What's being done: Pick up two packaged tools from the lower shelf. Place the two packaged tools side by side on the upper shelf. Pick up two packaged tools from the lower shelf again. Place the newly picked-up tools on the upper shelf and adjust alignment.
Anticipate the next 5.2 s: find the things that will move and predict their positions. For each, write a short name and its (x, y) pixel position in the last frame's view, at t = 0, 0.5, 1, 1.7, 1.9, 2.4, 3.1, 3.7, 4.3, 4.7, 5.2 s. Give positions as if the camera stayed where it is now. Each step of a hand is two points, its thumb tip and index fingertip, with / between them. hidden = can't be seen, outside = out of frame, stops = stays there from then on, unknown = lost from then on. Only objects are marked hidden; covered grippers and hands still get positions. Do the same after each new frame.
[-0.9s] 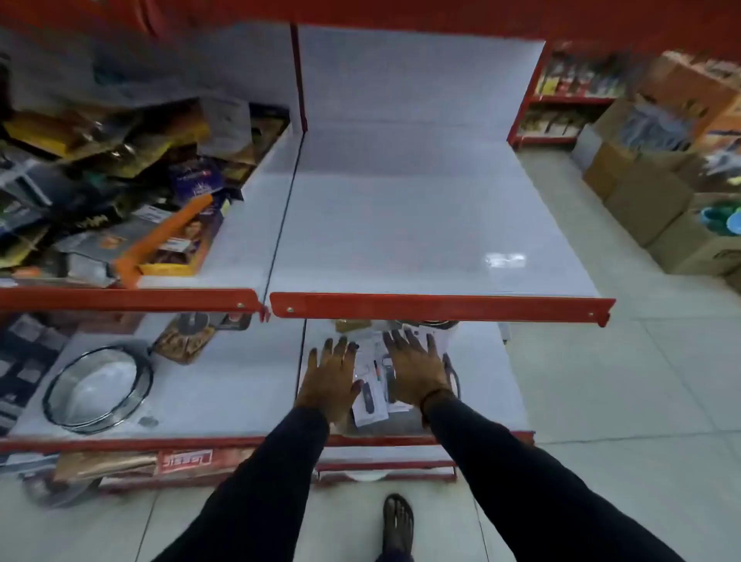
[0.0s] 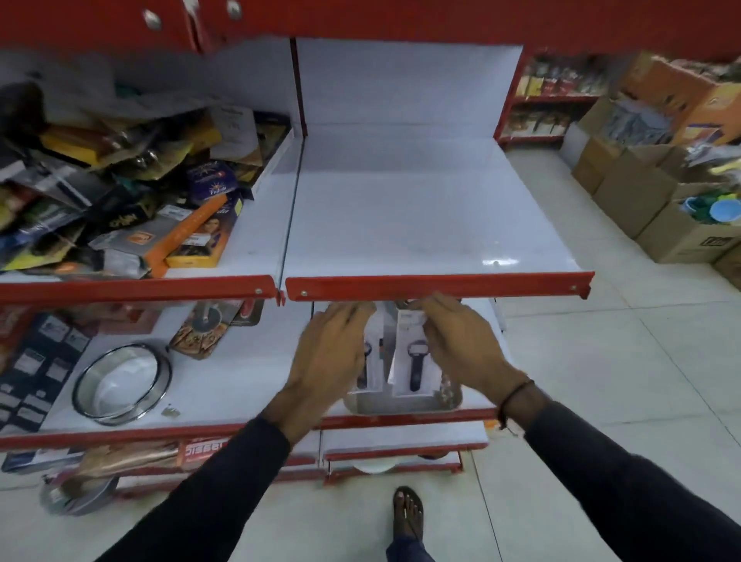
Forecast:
packaged black-handled bottle opener: (366, 360) (346, 232) (355, 257) (359, 248) (359, 248) (359, 248) (359, 248) (364, 232) (373, 211) (425, 175) (425, 175)
packaged black-handled bottle opener: (417, 358) (411, 216) (397, 251) stops
packaged white-handled bottle opener: hidden (411, 351) (411, 351) (411, 351) (411, 351) (412, 367) (435, 214) (438, 258) (438, 258) (435, 248) (437, 247)
packaged white-handled bottle opener: hidden (432, 350) (432, 350) (432, 350) (432, 350) (434, 365) (501, 217) (481, 261) stops
left hand: (352, 337)/(373, 304) (332, 172)/(350, 166) (353, 224)/(355, 200) (405, 357)/(414, 325) (407, 341)/(420, 307) (403, 357)/(408, 344) (414, 163)/(427, 163) (354, 266)/(354, 234) (358, 270)/(359, 238) (406, 274)/(399, 244) (405, 273)/(397, 242)
right hand: (430, 324)/(413, 307) (422, 161)/(402, 159) (401, 208)/(385, 196) (433, 351)/(443, 320) (432, 338)/(441, 302) (444, 350)/(436, 336) (522, 163)/(511, 163) (405, 258)/(398, 227) (403, 266)/(392, 232) (438, 267)/(428, 232) (437, 269)/(428, 237)

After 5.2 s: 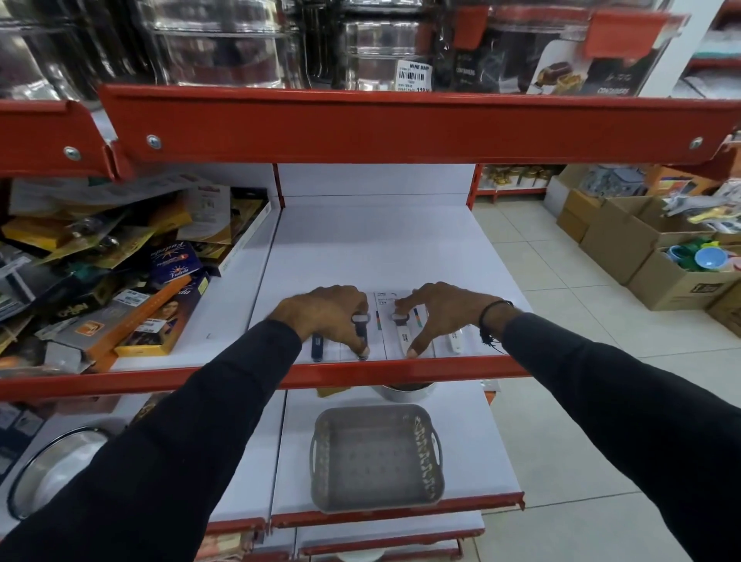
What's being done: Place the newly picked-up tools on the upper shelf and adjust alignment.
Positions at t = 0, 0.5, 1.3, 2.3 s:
left hand: (368, 357)/(363, 320) (391, 352)/(383, 307) stops
right hand: (402, 351)/(396, 313) (402, 350)/(396, 315) (412, 344)/(407, 301) (445, 348)/(436, 305)

